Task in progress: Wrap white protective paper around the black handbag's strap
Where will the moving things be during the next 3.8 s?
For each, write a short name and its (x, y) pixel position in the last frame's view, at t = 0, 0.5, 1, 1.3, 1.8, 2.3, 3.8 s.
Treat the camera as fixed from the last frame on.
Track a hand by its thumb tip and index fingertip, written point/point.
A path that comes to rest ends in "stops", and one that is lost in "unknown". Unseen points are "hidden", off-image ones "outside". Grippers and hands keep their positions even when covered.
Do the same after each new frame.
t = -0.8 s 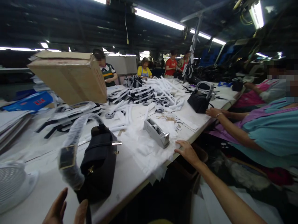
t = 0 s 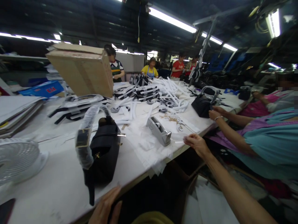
black handbag: (102, 151) (102, 151) (102, 151) (102, 151) (102, 151) (104, 153) (91, 160)
white protective paper sleeve: (179, 143) (155, 184) (115, 222) (108, 195) (89, 223) outside outside
right hand: (187, 137)/(190, 137) (155, 191)/(152, 193) (128, 207)/(130, 212) (111, 192)/(113, 183) (91, 205)/(98, 205) (89, 204)/(95, 197) outside/(75, 223)

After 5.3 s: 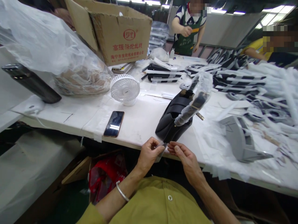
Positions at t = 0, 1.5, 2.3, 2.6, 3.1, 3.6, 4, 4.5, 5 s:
white protective paper sleeve: (159, 154) (161, 151) (161, 154) (161, 148) (161, 147) (161, 148) (163, 147) (165, 139) (162, 159)
piece of clear tape: hidden hidden hidden hidden hidden (258, 157) (226, 152) (170, 129) (171, 131)
left hand: (163, 146)/(159, 148) (168, 132)/(170, 135) (175, 131)/(174, 140) (175, 131)/(171, 139) (179, 135)/(171, 138) (176, 131)/(171, 139) (174, 132)/(173, 140) stops
right hand: (176, 146)/(170, 143) (171, 130)/(169, 133) (172, 127)/(173, 138) (252, 136)/(242, 135) (268, 147)/(261, 148) (262, 162)/(261, 165) (234, 152)/(228, 154) (171, 129)/(175, 136) (170, 132)/(172, 136)

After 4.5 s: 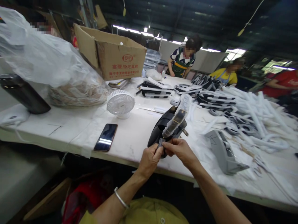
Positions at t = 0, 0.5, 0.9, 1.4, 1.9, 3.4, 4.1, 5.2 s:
black handbag: (166, 129) (166, 129) (166, 130) (168, 129) (168, 129) (169, 137) (171, 139) (175, 137)
white protective paper sleeve: (157, 152) (154, 174) (153, 174) (160, 149) (159, 153) (138, 151) hidden hidden
left hand: (164, 147)/(163, 156) (164, 146)/(165, 155) (164, 146)/(163, 155) (163, 146)/(161, 158) (164, 148)/(162, 158) (165, 170)/(170, 159) (161, 131)/(159, 129) unknown
right hand: (163, 142)/(167, 149) (162, 145)/(164, 149) (168, 146)/(163, 148) (160, 144)/(159, 149) (161, 142)/(161, 151) (190, 93)/(191, 99) (182, 156)/(182, 140) (269, 169)/(261, 169)

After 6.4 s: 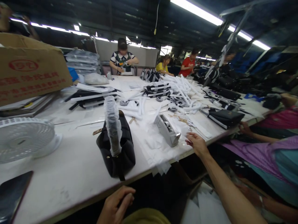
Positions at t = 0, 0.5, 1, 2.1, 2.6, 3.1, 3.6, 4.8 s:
black handbag: (116, 147) (116, 147) (116, 147) (116, 147) (116, 147) (116, 147) (111, 148) (108, 148)
white protective paper sleeve: hidden hidden hidden (128, 184) (118, 203) (109, 211) (91, 222) outside
right hand: (185, 134)/(187, 134) (190, 130)/(191, 129) unknown

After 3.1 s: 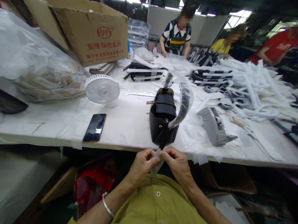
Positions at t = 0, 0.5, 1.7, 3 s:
white protective paper sleeve: (157, 162) (143, 161) (136, 173) (144, 167)
left hand: (160, 157)/(155, 161) (147, 154)/(144, 159) (140, 166)/(141, 172) (148, 152)/(149, 155)
right hand: (162, 152)/(162, 155) (159, 148)/(162, 152) (155, 150)/(157, 150) (156, 147)/(156, 149)

